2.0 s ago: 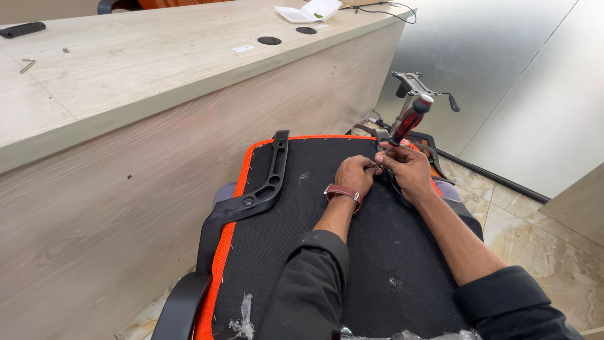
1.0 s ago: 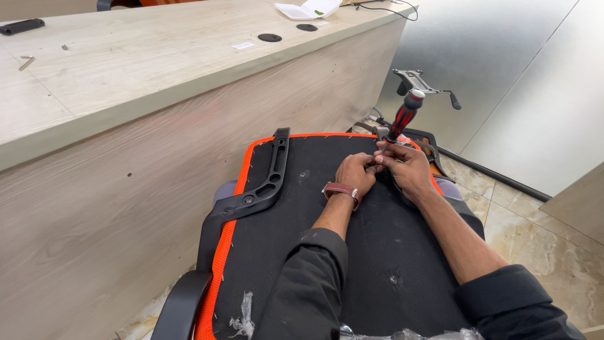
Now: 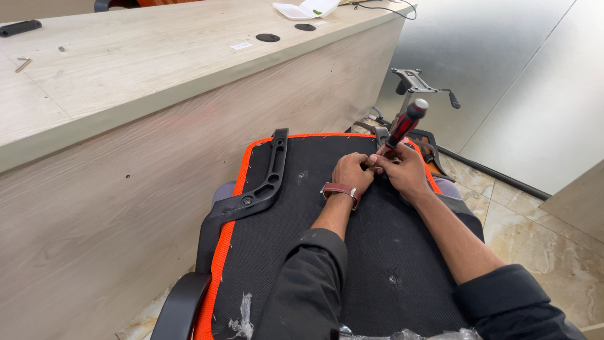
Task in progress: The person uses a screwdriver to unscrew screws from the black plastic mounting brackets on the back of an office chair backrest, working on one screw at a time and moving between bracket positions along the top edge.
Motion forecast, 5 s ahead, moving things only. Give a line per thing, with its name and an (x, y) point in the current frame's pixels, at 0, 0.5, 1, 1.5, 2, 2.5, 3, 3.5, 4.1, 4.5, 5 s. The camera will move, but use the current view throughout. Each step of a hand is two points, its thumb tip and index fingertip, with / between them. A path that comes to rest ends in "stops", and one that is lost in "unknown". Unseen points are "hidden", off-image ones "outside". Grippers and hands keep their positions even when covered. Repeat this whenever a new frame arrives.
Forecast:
red and black screwdriver: (400, 129) (402, 116) (402, 116) (394, 118) (397, 117) (400, 118) (403, 122) (399, 118) stops
right hand: (374, 159)/(377, 157) (379, 153)/(377, 143) (380, 153)/(380, 138) (378, 153)/(377, 141) (380, 154)/(378, 145) (377, 155)/(377, 145) (377, 155)/(378, 153) (374, 156)/(373, 148) stops

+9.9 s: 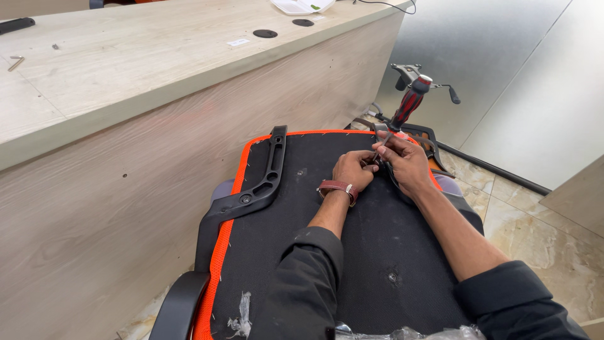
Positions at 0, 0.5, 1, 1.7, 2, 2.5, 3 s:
red and black screwdriver: (403, 112) (403, 115) (385, 111) (394, 110) (403, 112) (390, 114) (414, 114)
right hand: (381, 148)/(377, 146) (376, 152)/(379, 135) (371, 151)/(373, 144) (375, 147)/(377, 142) (377, 147)/(378, 143) (373, 151)/(376, 147) (384, 143)/(389, 129)

